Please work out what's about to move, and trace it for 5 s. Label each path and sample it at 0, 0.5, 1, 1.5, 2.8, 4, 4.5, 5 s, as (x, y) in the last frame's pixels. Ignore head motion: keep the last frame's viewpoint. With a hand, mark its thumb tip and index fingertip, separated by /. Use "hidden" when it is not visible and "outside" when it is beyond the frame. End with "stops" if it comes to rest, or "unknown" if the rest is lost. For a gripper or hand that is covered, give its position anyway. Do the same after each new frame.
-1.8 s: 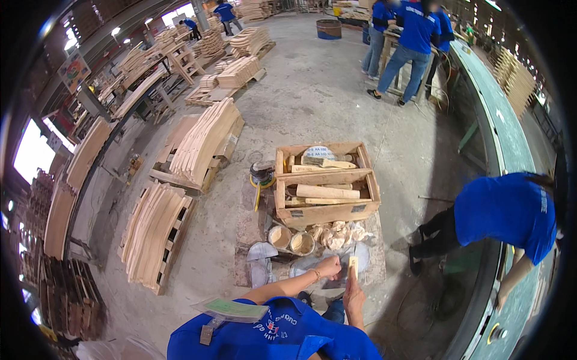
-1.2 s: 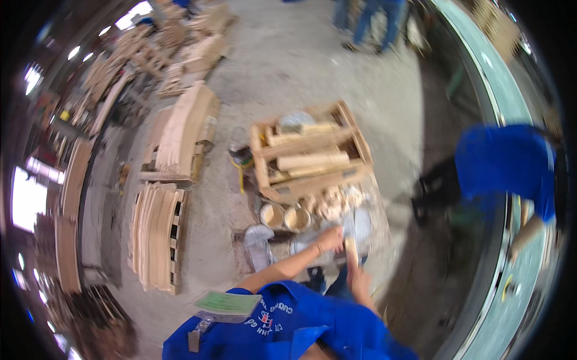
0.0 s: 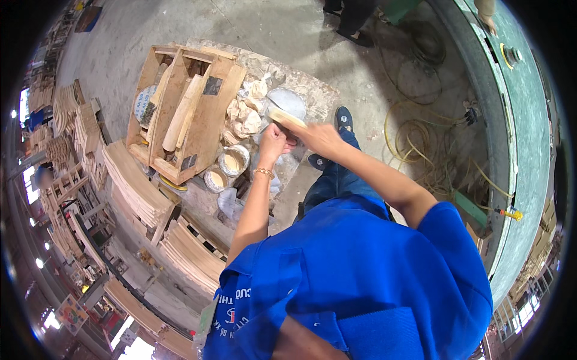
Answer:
wooden-handled wire brush: (290, 121) (346, 123) (297, 103) (300, 135) (282, 114) (278, 115) (313, 113) (309, 116)
grey half-round sandpaper piece: (287, 131) (291, 126) (291, 132) (286, 137) hidden (280, 124) (261, 153) (261, 153)
left hand: (284, 132)/(282, 133) (284, 131)/(280, 135) (275, 136)/(278, 137) (281, 132)/(284, 135) (281, 126)/(281, 124) (280, 132)/(278, 129) (259, 163)/(252, 168) (292, 139)/(281, 140)
right hand: (302, 135)/(284, 120) (342, 141)/(348, 120) (298, 125)/(293, 113) (315, 146)/(295, 134) (294, 130)/(274, 115) (295, 132)/(275, 117) (325, 131)/(313, 115) (317, 131)/(310, 110)

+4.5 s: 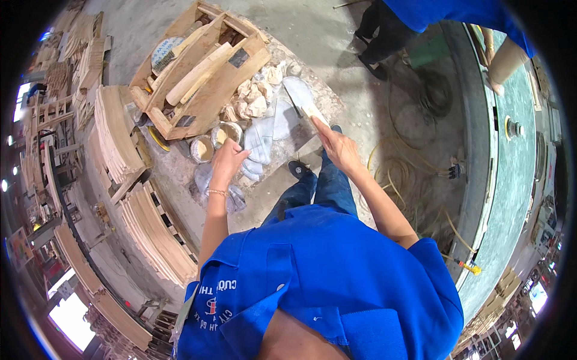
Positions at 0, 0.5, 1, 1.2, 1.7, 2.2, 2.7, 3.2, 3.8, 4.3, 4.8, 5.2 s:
wooden-handled wire brush: (316, 118) (313, 119) (323, 86) (314, 71) (316, 133) (326, 104) (328, 100) (337, 93) (316, 118) (319, 116) (307, 98) (312, 99)
grey half-round sandpaper piece: hidden hidden hidden hidden (301, 140) (311, 128) (294, 118) (307, 100) (300, 100) (302, 101) (299, 99) (301, 104)
left hand: (249, 147)/(241, 150) (287, 136)/(277, 133) (289, 145)/(283, 143) (299, 139)/(293, 138) (297, 128)/(302, 133) (310, 133)/(312, 129) (288, 122)/(290, 123) (301, 103)/(299, 106) (291, 109)/(288, 107) (294, 106)/(290, 105) stops
right hand: (322, 138)/(316, 119) (315, 135)/(316, 114) (313, 98)/(327, 94) (308, 87)/(319, 84) (326, 138)/(318, 126) (322, 123)/(326, 122) (312, 110)/(315, 113) (336, 106)/(344, 87) (322, 133)/(312, 114) (324, 130)/(315, 112) (316, 120)/(306, 100) (318, 115)/(308, 98)

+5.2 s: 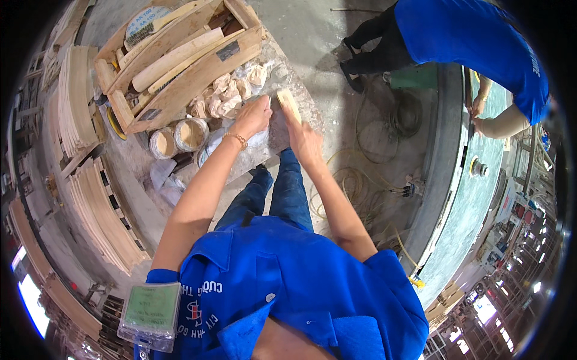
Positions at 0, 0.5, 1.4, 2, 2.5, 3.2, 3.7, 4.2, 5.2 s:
wooden-handled wire brush: (289, 108) (293, 139) (292, 115) (312, 112) (304, 105) (293, 103) (290, 140) (285, 126) (289, 138)
grey half-round sandpaper piece: (276, 110) (277, 109) (277, 103) (295, 127) (279, 113) (281, 106) (278, 109) stops
left hand: (271, 111)/(265, 112) (265, 111)/(261, 111) (267, 107)/(262, 110) (280, 128)/(276, 124) (272, 117)/(268, 120) (274, 120)/(273, 117) (267, 120)/(265, 119) stops
right hand: (291, 125)/(286, 106) (293, 155)/(288, 136) (292, 129)/(288, 110) (300, 119)/(308, 104) (301, 128)/(304, 104) (295, 120)/(290, 98) (292, 155)/(287, 138) (289, 146)/(283, 125) (291, 159)/(285, 140)

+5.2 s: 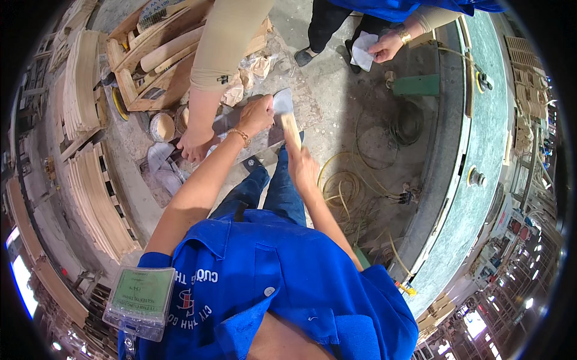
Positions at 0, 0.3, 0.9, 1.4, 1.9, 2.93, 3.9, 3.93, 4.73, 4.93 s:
wooden-handled wire brush: (291, 131) (295, 103) (307, 121) (302, 121) (291, 127) (289, 113) (283, 102) (286, 100) (284, 132) (280, 141)
grey half-round sandpaper piece: (282, 102) (283, 101) (282, 121) (271, 119) (267, 125) (269, 124) (256, 109) (259, 109) (269, 114) (270, 115)
left hand: (270, 110)/(266, 111) (275, 106)/(272, 107) (208, 133)/(202, 129) (269, 128)/(259, 110) (257, 115)/(247, 103) (265, 142)/(259, 119) (247, 122)/(248, 122) (252, 120)/(252, 120) (263, 120)/(258, 127) (264, 121)/(259, 128)
right hand: (290, 152)/(287, 132) (295, 126)/(291, 104) (298, 135)/(309, 127) (292, 133)/(299, 130) (279, 134)/(280, 134) (278, 124)/(280, 126) (268, 112)/(271, 109) (272, 111)/(275, 108) (282, 150)/(283, 129) (279, 159)/(282, 138)

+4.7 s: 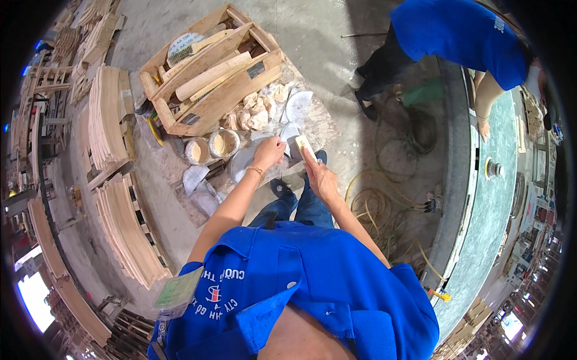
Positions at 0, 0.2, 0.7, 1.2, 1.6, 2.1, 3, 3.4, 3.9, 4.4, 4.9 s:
wooden-handled wire brush: (306, 150) (303, 158) (327, 139) (293, 73) (282, 85) (311, 161) (324, 112) (309, 124) (269, 122) (295, 159) (295, 159)
grey half-round sandpaper piece: (290, 137) (290, 138) (270, 133) (253, 79) (223, 56) stops
stack of grey sandpaper pieces: (243, 162) (243, 162) (243, 162) (243, 162) (243, 162) (243, 162) (264, 149) (256, 152) (248, 145) (294, 142) (241, 125)
left hand: (286, 143)/(282, 150) (287, 143)/(283, 151) (273, 150)/(268, 150) (264, 150)/(275, 154) (250, 174)/(257, 178) (248, 173)/(231, 163) (263, 157)/(253, 148) (255, 152)/(254, 148) (246, 151)/(248, 149) (247, 172)/(234, 167) (249, 131)/(235, 112)
right hand: (306, 167)/(304, 148) (304, 175)/(304, 156) (315, 144)/(313, 140) (278, 78)/(286, 88) (272, 84)/(274, 87) (309, 172)/(312, 171) (318, 123)/(325, 116) (302, 130)/(306, 127) (270, 141)/(275, 129) (299, 137)/(297, 134) (269, 144)/(263, 125)

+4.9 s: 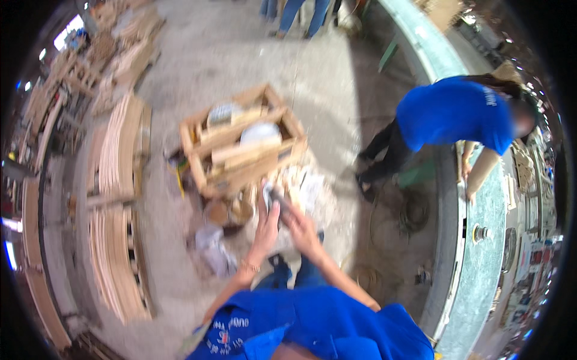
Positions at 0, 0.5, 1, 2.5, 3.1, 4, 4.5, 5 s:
stack of grey sandpaper pieces: (274, 200) (280, 175) (254, 132) (255, 156) (261, 159) (251, 146) (254, 191) (204, 234)
left hand: (275, 205)/(264, 186) (257, 170)/(268, 133) (243, 154)/(263, 105) (227, 150)/(240, 114) (227, 155)/(245, 115) (218, 141)/(243, 113) (249, 176)/(259, 162) (197, 236)/(195, 230)
right hand: (288, 218)/(285, 201) (302, 193)/(305, 159) (279, 182)/(270, 141) (257, 196)/(266, 153) (268, 187)/(261, 155) (256, 182)/(245, 155) (287, 171)/(274, 160) (320, 197)/(310, 169)

